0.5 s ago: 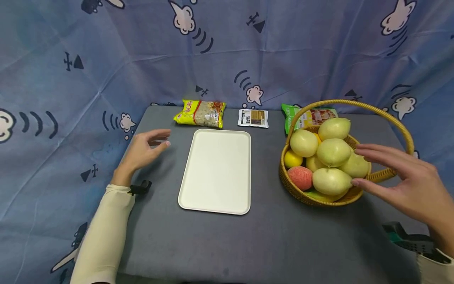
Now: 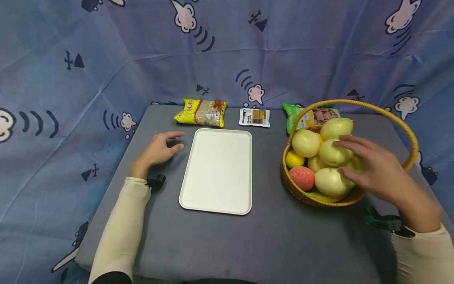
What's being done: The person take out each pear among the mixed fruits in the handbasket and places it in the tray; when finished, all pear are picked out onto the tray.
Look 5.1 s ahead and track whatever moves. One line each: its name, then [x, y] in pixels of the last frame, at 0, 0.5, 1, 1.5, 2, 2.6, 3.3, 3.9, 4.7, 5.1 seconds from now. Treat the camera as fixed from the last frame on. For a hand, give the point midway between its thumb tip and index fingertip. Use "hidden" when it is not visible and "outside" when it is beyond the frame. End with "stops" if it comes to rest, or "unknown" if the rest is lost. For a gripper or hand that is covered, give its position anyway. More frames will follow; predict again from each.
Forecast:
pale yellow-green pear: [336, 152] [336, 150] [341, 147] [304, 140] [255, 131] [224, 125] [217, 135] [209, 134] stops
left hand: [192, 140] [199, 142] [202, 140] stops
right hand: [344, 158] [343, 150] [345, 149] [311, 141] [264, 129] [231, 123] [224, 131] [219, 130] [269, 155] [314, 151]

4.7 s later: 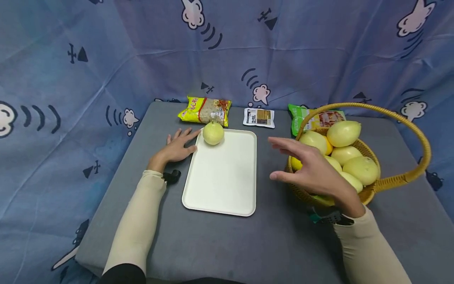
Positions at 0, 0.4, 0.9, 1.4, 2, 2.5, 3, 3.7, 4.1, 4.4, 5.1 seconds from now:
pale yellow-green pear: [313, 143] [313, 143] [313, 143] [312, 144] [314, 147] [303, 149] [266, 131] [240, 129] [240, 132] stops
right hand: [276, 157] [322, 155] [332, 142] [318, 142] [313, 146] [306, 147] [271, 130] [245, 126] [246, 128] stops

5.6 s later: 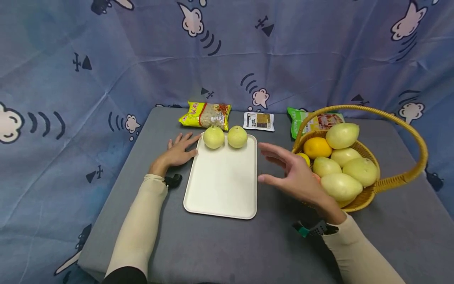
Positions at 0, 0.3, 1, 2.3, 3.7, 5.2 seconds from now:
pale yellow-green pear: [341, 187] [341, 187] [340, 187] [289, 154] [212, 152] [208, 155]
right hand: [266, 160] [311, 173] [346, 190] [294, 153] [217, 150] [262, 170]

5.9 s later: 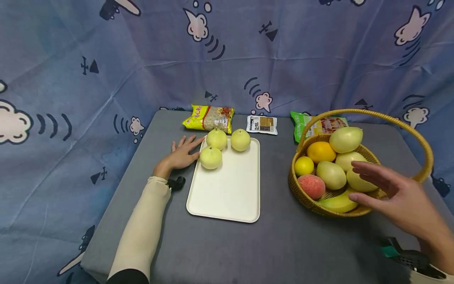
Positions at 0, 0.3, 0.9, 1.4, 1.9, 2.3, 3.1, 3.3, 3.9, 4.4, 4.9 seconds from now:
pale yellow-green pear: [363, 177] [363, 177] [362, 176] [360, 175] [358, 173] [358, 169] [319, 158] [301, 153] [261, 149] [243, 148] [238, 155]
right hand: [354, 178] [367, 179] [364, 173] [364, 171] [363, 170] [361, 164] [325, 158] [306, 153] [266, 147] [249, 147] [244, 154]

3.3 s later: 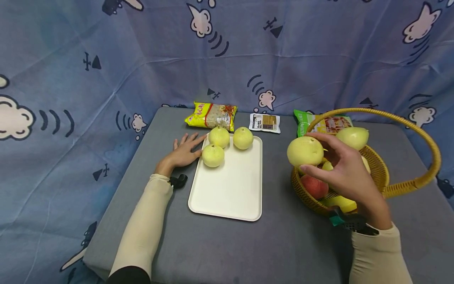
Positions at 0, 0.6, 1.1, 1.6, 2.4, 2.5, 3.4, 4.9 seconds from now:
pale yellow-green pear: [305, 152] [264, 147] [246, 146] [241, 153] [237, 157] stops
right hand: [310, 152] [269, 146] [252, 146] [246, 152] [244, 156] [245, 156] [329, 176] [341, 172]

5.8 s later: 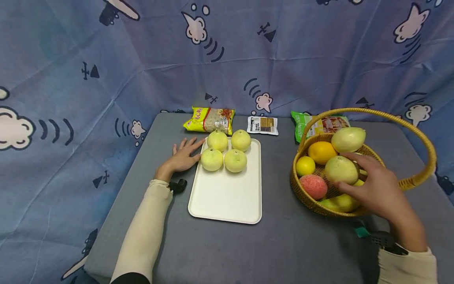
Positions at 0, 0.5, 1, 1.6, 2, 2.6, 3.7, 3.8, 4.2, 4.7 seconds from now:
pale yellow-green pear: [341, 171] [313, 169] [264, 168] [222, 174] [210, 179] stops
right hand: [344, 170] [319, 168] [270, 166] [229, 174] [217, 179] [213, 179] [280, 163] [296, 158] [344, 145] [367, 140]

